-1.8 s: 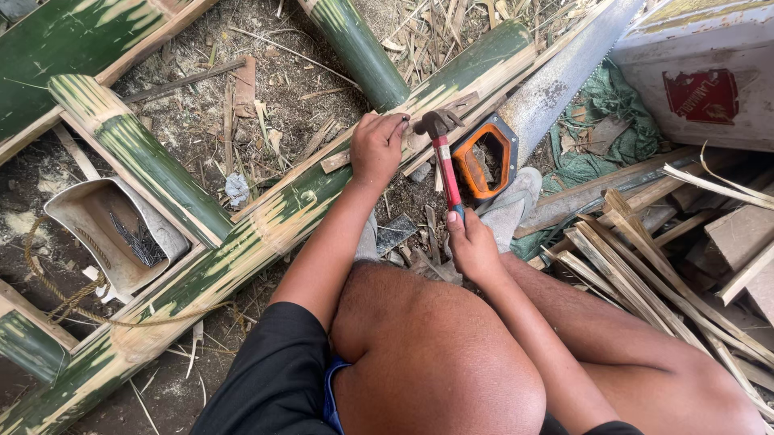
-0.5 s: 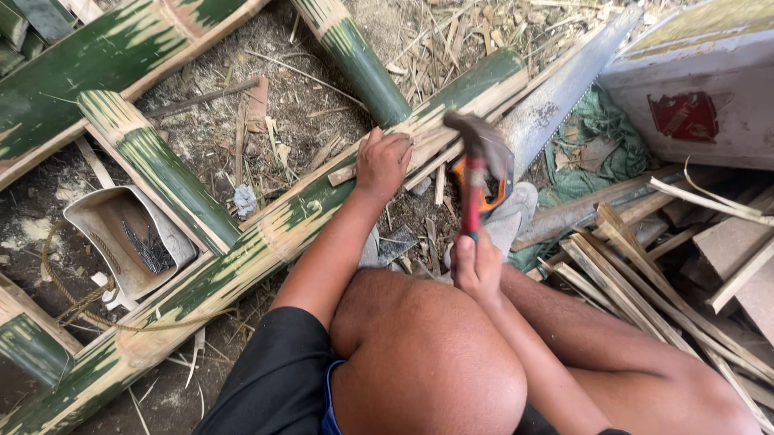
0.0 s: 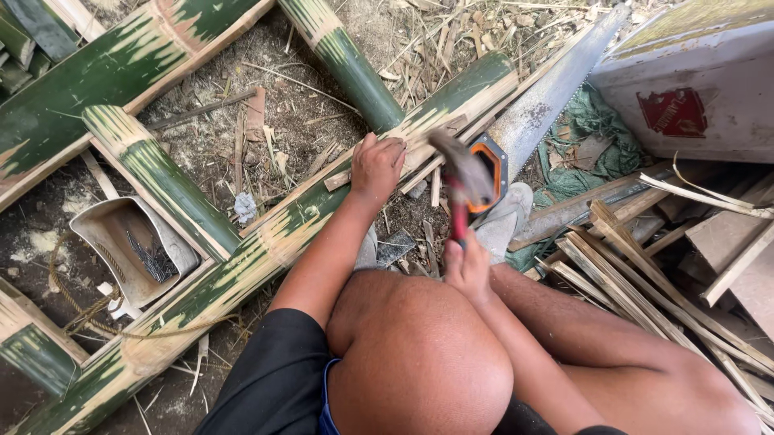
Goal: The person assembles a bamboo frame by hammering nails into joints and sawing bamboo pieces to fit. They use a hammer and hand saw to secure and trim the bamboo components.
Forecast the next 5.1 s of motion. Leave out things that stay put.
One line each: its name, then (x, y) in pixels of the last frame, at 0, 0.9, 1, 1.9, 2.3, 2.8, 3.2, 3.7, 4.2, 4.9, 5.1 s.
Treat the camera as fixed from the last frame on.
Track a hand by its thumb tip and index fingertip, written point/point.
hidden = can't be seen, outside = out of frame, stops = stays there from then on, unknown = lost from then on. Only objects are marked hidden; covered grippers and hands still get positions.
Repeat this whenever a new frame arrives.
red-handled claw hammer: (461, 193) (415, 75) (402, 68) (409, 68) (394, 64) (373, 51) (313, 32) (327, 45) (327, 35) (266, 59) (228, 85)
thin bamboo strip: (406, 149) (339, 75) (343, 67) (366, 81) (366, 82) (364, 80) (353, 74) (350, 74) (353, 72) (355, 54) (353, 51)
left hand: (403, 155)/(402, 150) (378, 107)/(350, 101) (378, 99)/(366, 95) (375, 95)/(368, 90) (374, 97)/(368, 91) (372, 94)/(366, 88) (366, 92)/(360, 85) (358, 82)/(352, 82) (360, 79)/(356, 78) (366, 63)/(366, 71) (366, 61)/(366, 70)
right hand: (450, 241)/(449, 241) (399, 137)/(410, 136) (390, 130)/(402, 130) (398, 121)/(407, 107) (390, 118)/(406, 121) (379, 95)/(393, 92) (324, 69)/(342, 70) (340, 79)/(355, 97) (349, 64)/(363, 75) (287, 39)/(306, 11) (235, 73)/(245, 56)

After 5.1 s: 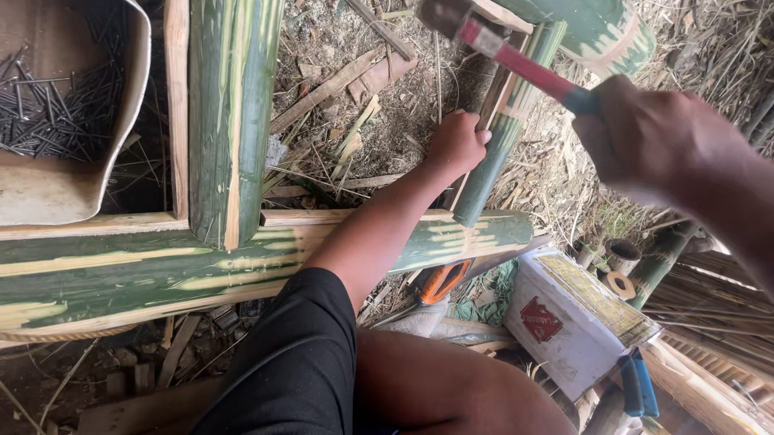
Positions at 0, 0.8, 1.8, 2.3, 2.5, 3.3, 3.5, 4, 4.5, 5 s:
red-handled claw hammer: (518, 63) (548, 57) (515, 85) (536, 93) (511, 88) (582, 136) (544, 158) (496, 156) (478, 166) (483, 167)
thin bamboo strip: (489, 114) (496, 106) (495, 107) (500, 118) (499, 123) (508, 128) (506, 135) (500, 132) stops
left hand: (487, 133)/(474, 134) (494, 128)/(483, 131) (490, 133)/(477, 137) (492, 135)/(479, 139) (490, 155)/(472, 152) (460, 212)/(457, 192) stops
right hand: (576, 111)/(583, 105) (604, 119)/(613, 90) (579, 119)/(599, 111) (576, 132)/(611, 141) (573, 139)/(596, 147) (618, 196)/(633, 196) (580, 217)/(604, 219) (547, 213)/(566, 222) (543, 222)/(560, 216) (540, 214)/(567, 213)

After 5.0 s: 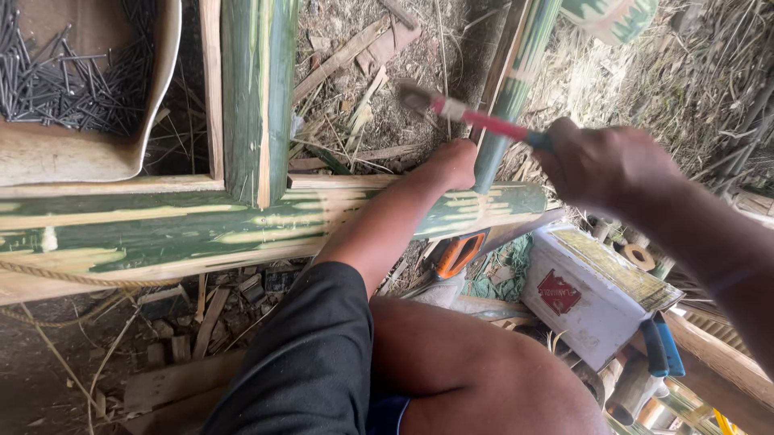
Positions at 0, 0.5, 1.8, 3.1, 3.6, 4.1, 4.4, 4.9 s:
red-handled claw hammer: (481, 120) (495, 115) (523, 120) (414, 213) (395, 211) (422, 215) (401, 222) (442, 200)
thin bamboo strip: (495, 82) (491, 83) (499, 86) (483, 120) stops
left hand: (465, 177)/(464, 164) (465, 174)/(465, 164) (467, 180)/(463, 166) (459, 211)/(468, 195) (461, 215)/(468, 193) (460, 216)/(466, 194) (463, 218)/(470, 202) (463, 240)/(464, 226)
right hand: (540, 156)/(565, 154) (550, 163)/(561, 149) (572, 159)/(601, 167) (459, 258)/(486, 247) (463, 268)/(483, 252) (464, 281)/(483, 268) (463, 279)/(477, 264) (465, 259)/(478, 241)

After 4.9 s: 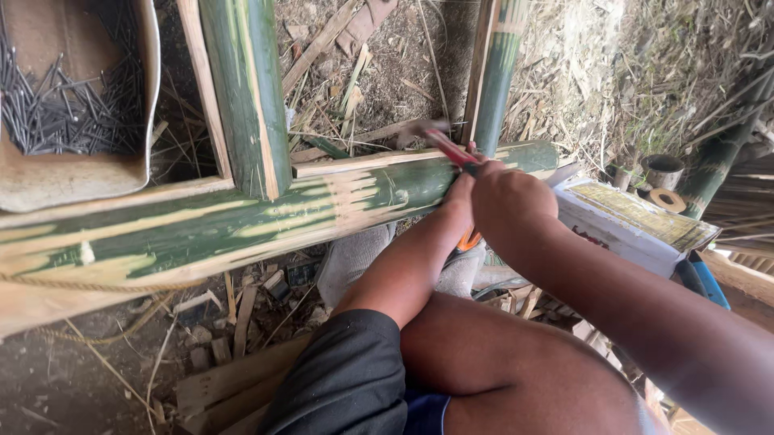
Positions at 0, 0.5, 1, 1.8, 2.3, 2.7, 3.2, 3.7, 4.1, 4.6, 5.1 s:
red-handled claw hammer: (451, 150) (428, 170) (448, 160) (411, 156) (439, 103) (429, 105) (431, 97) (416, 99) (405, 125) (412, 137) (417, 137)
left hand: (483, 196)/(482, 181) (478, 182)/(476, 158) (413, 114)/(415, 117) (435, 121)/(423, 126) (426, 116)/(422, 102) (408, 114)/(412, 108) (402, 111)/(403, 108) (399, 107)/(398, 102) (415, 95)/(405, 102) (418, 117)/(406, 133) (420, 132)/(413, 145)
right hand: (484, 204)/(495, 183) (481, 220)/(502, 214) (442, 211)/(458, 205) (401, 184)/(379, 190) (341, 93)/(317, 89) (325, 58)/(292, 56) (371, 49)/(351, 30) (340, 80)/(320, 78) (414, 151)/(401, 143) (418, 182)/(422, 162) (424, 187)/(424, 165)

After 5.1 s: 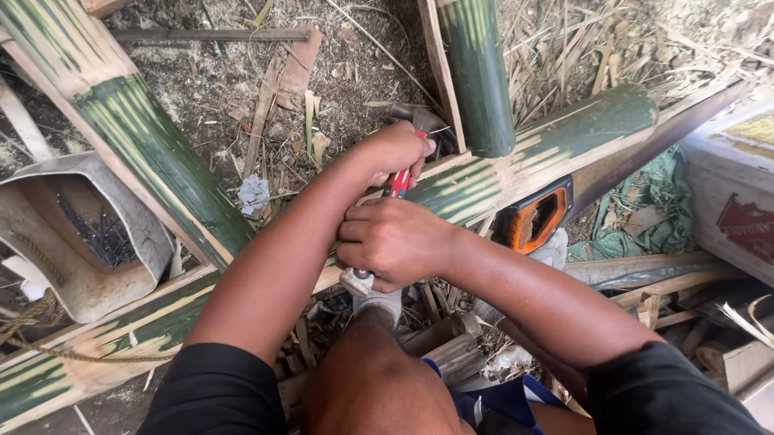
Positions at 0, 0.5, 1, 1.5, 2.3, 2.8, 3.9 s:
red-handled claw hammer: (397, 184) (399, 176) (408, 153) (503, 120) (367, 213) (418, 140) (395, 47)
left hand: (433, 147)/(423, 168) (430, 139)/(422, 154) (430, 152)/(434, 161) (477, 122)/(470, 122) (474, 142)/(459, 152) (473, 145)/(468, 150) (470, 107)/(460, 110)
right hand: (370, 277)/(360, 257) (369, 270)/(371, 251) (358, 230)/(356, 215) (497, 61)/(496, 95) (454, 260)/(459, 216) (473, 221)/(457, 157) (460, 120)/(471, 67)

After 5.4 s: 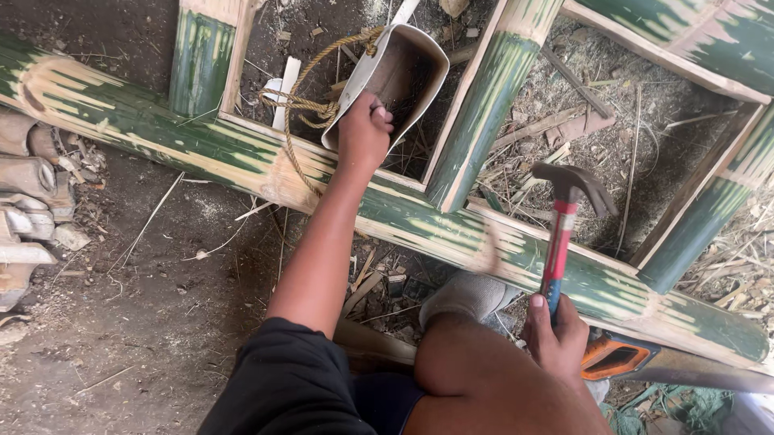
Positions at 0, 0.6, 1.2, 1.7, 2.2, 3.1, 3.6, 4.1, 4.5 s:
red-handled claw hammer: (560, 239) (757, 387) (739, 280) (694, 249) (689, 255) (694, 248) (730, 274) (706, 260) (686, 254)
left hand: (384, 106)/(385, 102) (648, 254)/(650, 248) (654, 256)/(653, 252) (655, 252)/(652, 249) (661, 251)/(656, 250) (637, 296)/(641, 277) (631, 303)/(640, 276) (627, 312)/(639, 279) (625, 312)/(641, 278)
right hand: (540, 303)/(535, 317) (719, 391)/(710, 401) (751, 322)/outside (712, 286)/(737, 291) (721, 286)/(743, 293) (712, 300)/(727, 286) (732, 294)/(753, 299) (729, 303)/(756, 322) (709, 286)/(736, 295)

